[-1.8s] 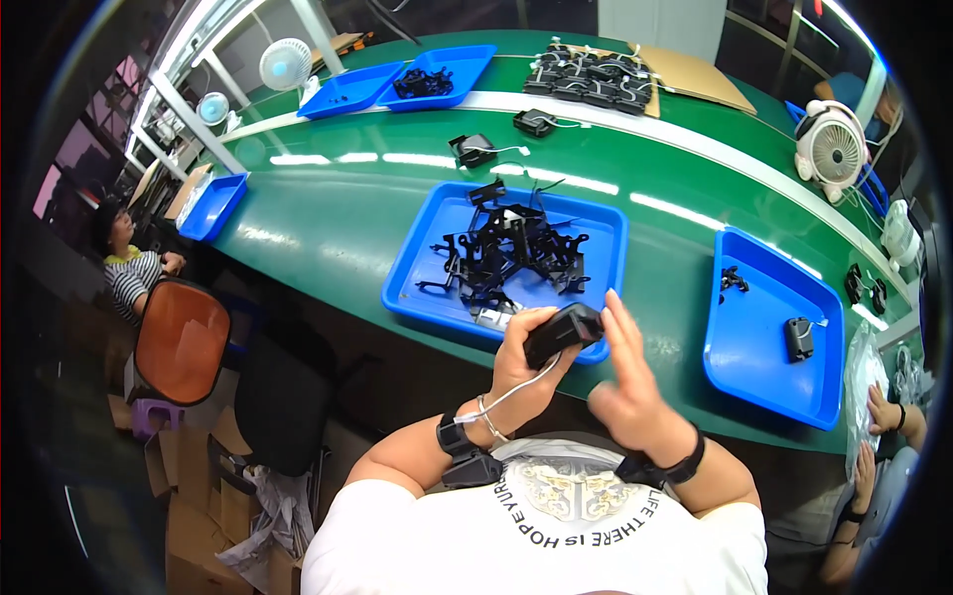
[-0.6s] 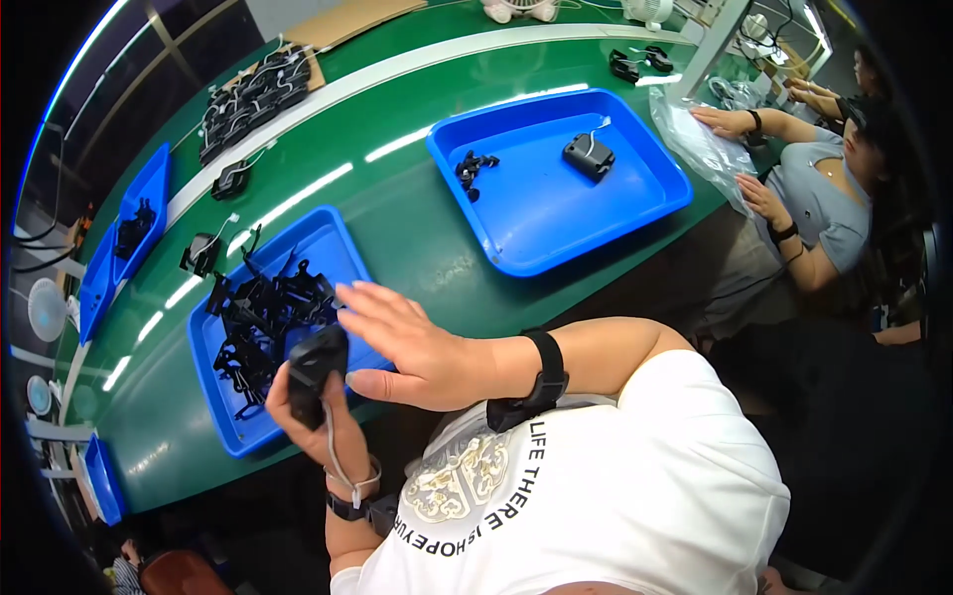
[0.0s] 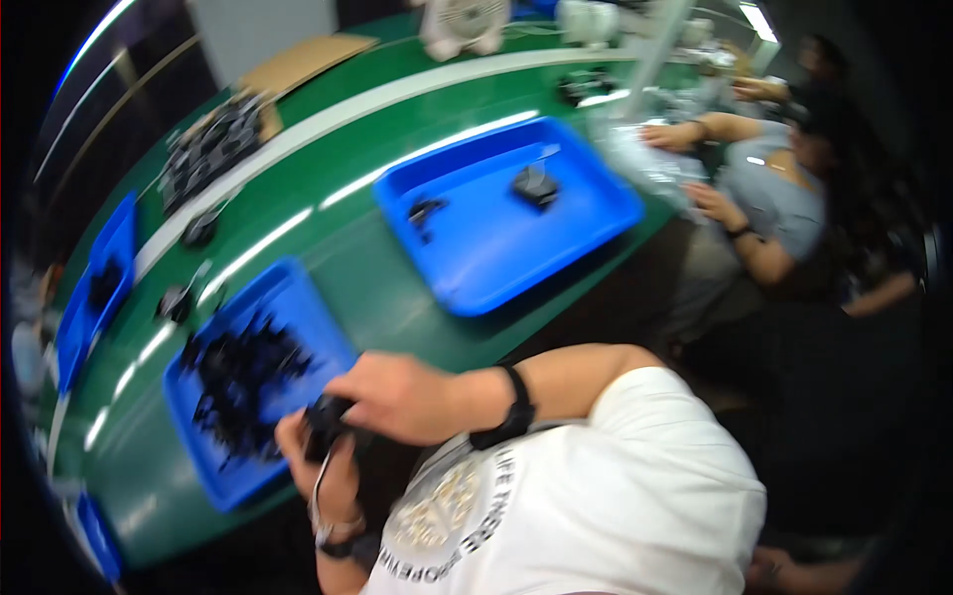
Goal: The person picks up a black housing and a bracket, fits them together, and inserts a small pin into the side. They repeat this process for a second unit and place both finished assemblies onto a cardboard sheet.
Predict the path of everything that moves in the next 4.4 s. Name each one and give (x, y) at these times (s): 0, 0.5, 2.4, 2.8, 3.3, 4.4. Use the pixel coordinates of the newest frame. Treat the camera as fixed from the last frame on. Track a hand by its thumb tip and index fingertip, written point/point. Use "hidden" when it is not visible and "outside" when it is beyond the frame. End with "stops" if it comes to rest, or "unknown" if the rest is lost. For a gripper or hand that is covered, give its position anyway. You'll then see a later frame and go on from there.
black housing with bracket and white wire: (328, 424) (330, 424) (339, 417) (350, 411) (301, 256) (314, 162)
left hand: (345, 438)/(304, 416) (368, 458)/(292, 388) (286, 426)/(317, 397) (301, 423)/(325, 390) (258, 438)/(240, 399) (228, 495)/(211, 487)
right hand: (354, 421)/(331, 393) (359, 404)/(341, 383) (369, 424)/(337, 372) (369, 405)/(340, 364) (299, 218)/(294, 235) (248, 199)/(252, 188)

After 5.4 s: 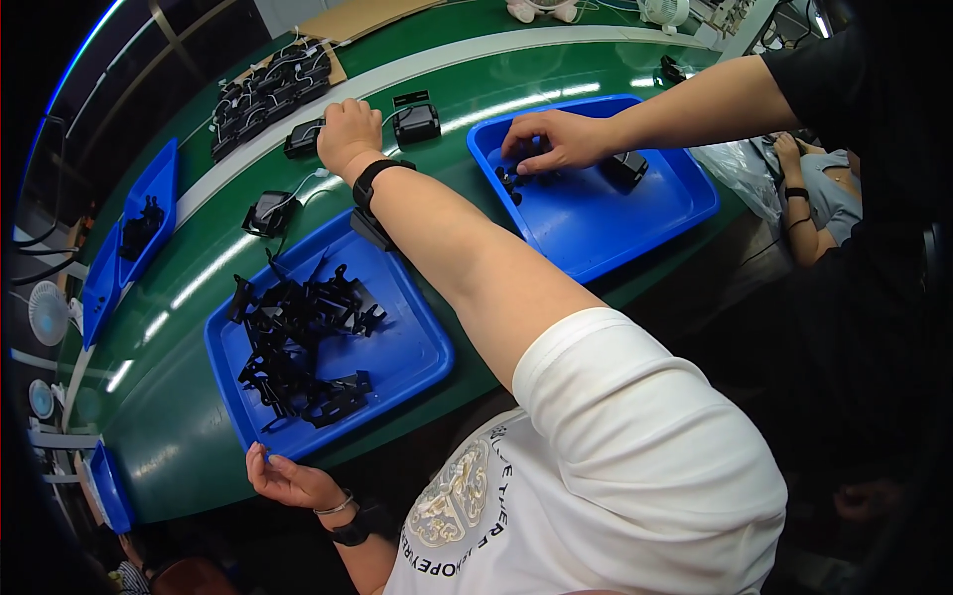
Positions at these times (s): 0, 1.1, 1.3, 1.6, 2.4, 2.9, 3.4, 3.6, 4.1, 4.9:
cardboard sheet loaded with black housings: (274, 94) (290, 71) (273, 98) (273, 97) (288, 83) (296, 94) (295, 95) stops
right hand: (326, 127)/(331, 120) (360, 68)/(366, 67) (351, 68)/(360, 67) (352, 72)/(358, 73) (357, 77)/(362, 81) (379, 79)/(379, 86) (381, 79)/(386, 83) (378, 77)/(383, 78) (336, 84)/(361, 76) (298, 92)/(304, 62)

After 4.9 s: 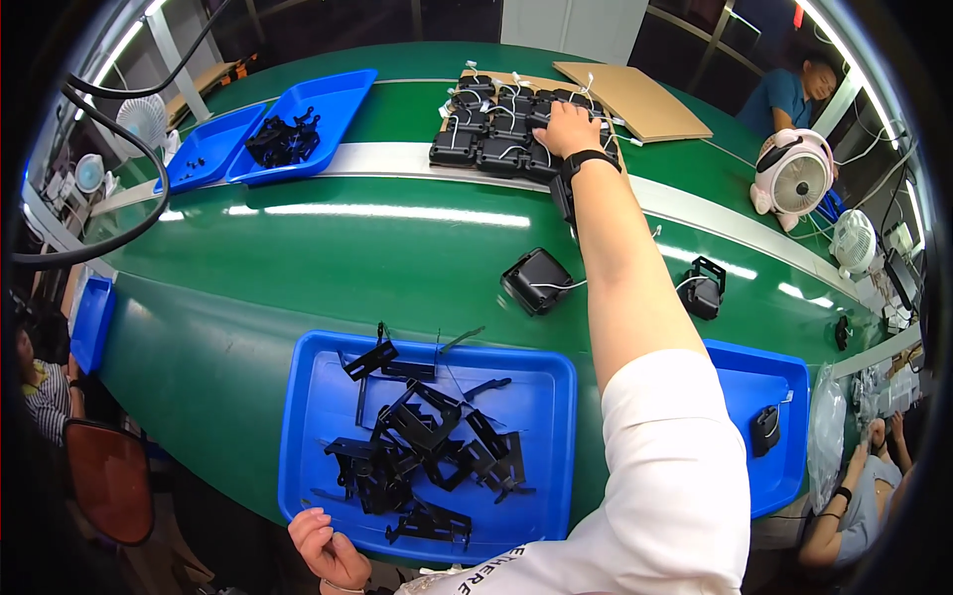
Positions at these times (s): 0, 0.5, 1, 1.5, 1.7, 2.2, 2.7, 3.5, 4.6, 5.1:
black housing with white wire: (563, 106) (590, 96) (589, 458) outside outside (527, 584) (514, 591) outside (547, 578) (586, 554)
small black thumb screw: hidden hidden hidden hidden hidden hidden hidden hidden (676, 524) (633, 549)
left hand: (336, 537)/(327, 529) (338, 532)/(329, 526) (400, 594)/(367, 552) outside/(508, 572) outside/(532, 586) outside/(530, 563) outside/(515, 569) outside (547, 594)/(554, 550) (585, 563)/(596, 537)
right hand: (536, 133)/(557, 105) (582, 113)/(605, 84) (609, 503)/(613, 486) outside outside outside/(571, 571) (653, 433)/(654, 346) (702, 461)/(704, 443) (688, 536)/(693, 526) (641, 567)/(654, 558)

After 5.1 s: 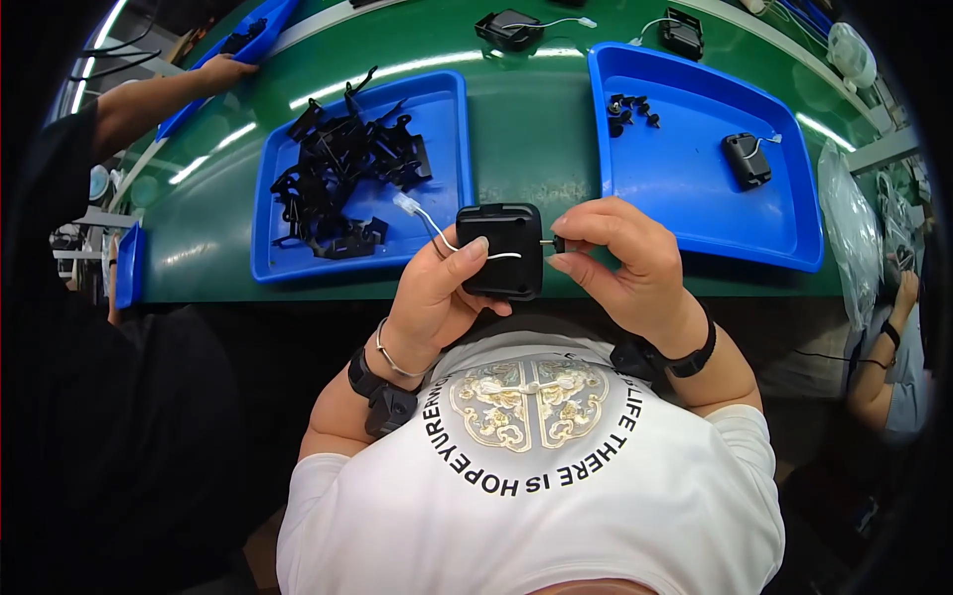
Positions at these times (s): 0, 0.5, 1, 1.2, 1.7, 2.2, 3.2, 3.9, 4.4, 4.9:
black housing with white wire: (499, 250) (474, 249) (431, 310) (423, 324) (378, 295) (416, 292) (460, 238) (446, 240) (465, 253) (465, 267)
black U-shaped metal bracket: hidden hidden hidden (413, 170) (439, 239) (491, 262) (505, 270) (464, 284) (474, 306) (480, 317)
small black thumb screw: (555, 242) (575, 219) (618, 180) (618, 180) (618, 180) (618, 180) (618, 180) (618, 180) (632, 166) (516, 268)
left hand: (478, 240)/(503, 224) (469, 261)/(467, 220) (415, 326)/(430, 272) (404, 343)/(420, 285) (352, 305)/(390, 253) (380, 296)/(424, 259) (446, 248)/(444, 214) (438, 243)/(422, 204) (460, 257)/(453, 220) (475, 277)/(457, 226)
right hand: (562, 260)/(563, 231) (582, 226)/(585, 198) (478, 185)/(475, 156) (426, 174)/(431, 149) (467, 167)/(450, 182) (503, 224)/(477, 212) (516, 259)/(515, 222) (628, 181)/(626, 158) (633, 183)/(625, 161) (512, 294)/(519, 255)

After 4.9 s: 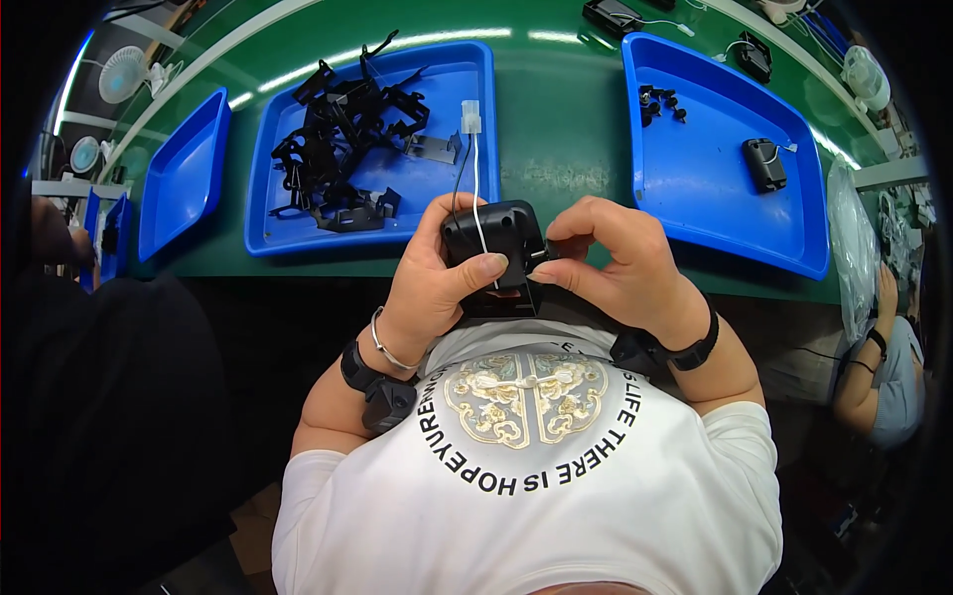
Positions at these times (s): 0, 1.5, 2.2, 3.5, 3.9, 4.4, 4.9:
black housing with white wire: (491, 248) (495, 234) (490, 231) (498, 223) (500, 224) (492, 226) (505, 231)
black U-shaped metal bracket: (505, 303) (515, 287) (511, 274) (514, 275) (515, 278) (507, 280) (522, 278)
small black thumb screw: (546, 253) (546, 241) (541, 238) (553, 227) (549, 226) (544, 228) hidden
left hand: (504, 260)/(483, 205) (516, 255)/(483, 200) (512, 252)/(479, 200) (518, 246)/(488, 190) (521, 246)/(492, 194) (520, 241)/(489, 195) (520, 251)/(486, 197)
right hand: (541, 280)/(553, 240) (543, 243)/(551, 232) (545, 245)/(557, 236) (548, 228)/(564, 219) (547, 230)/(560, 222) (548, 224)/(559, 222) (541, 216)/(536, 194)

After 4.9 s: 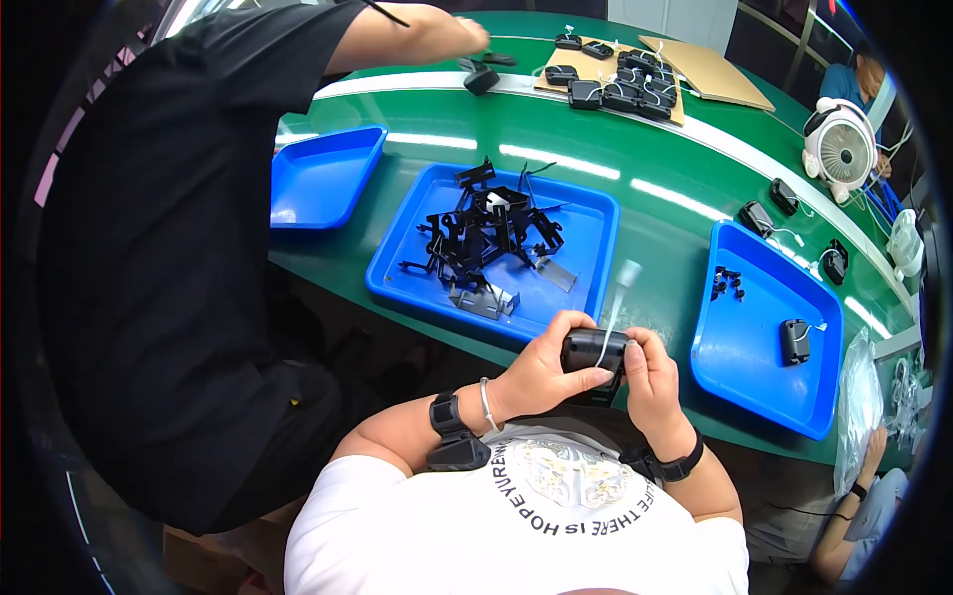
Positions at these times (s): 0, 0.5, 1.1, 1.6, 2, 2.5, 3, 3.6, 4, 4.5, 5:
black housing with white wire: (596, 354) (585, 340) (597, 349) (584, 335) (587, 349) (586, 357) (590, 371) (588, 364) (604, 398) (585, 402) (597, 337)
black U-shaped metal bracket: (596, 393) (585, 385) (596, 392) (582, 383) (587, 398) (592, 403) (595, 416) (591, 410) (611, 438) (586, 445) (608, 293)
small black thumb screw: hidden hidden hidden hidden hidden hidden hidden hidden hidden (733, 284) (664, 374)
left hand: (603, 371)/(592, 325) (599, 360)/(584, 318) (606, 373)/(595, 324) (589, 343)/(573, 305) (600, 371)/(582, 320) (601, 382)/(583, 336) (597, 394)/(585, 346) (592, 388)/(582, 338) (594, 419)/(615, 345) (570, 412)/(596, 358) (587, 328)/(593, 302)
right hand: (625, 351)/(624, 334) (626, 350)/(619, 334) (630, 353)/(624, 338) (606, 377)/(615, 325) (619, 382)/(622, 332) (625, 361)/(616, 339) (619, 369)/(611, 349) (617, 373)/(611, 354) (631, 371)/(624, 361) (734, 296)/(738, 281) (672, 382)/(678, 363)

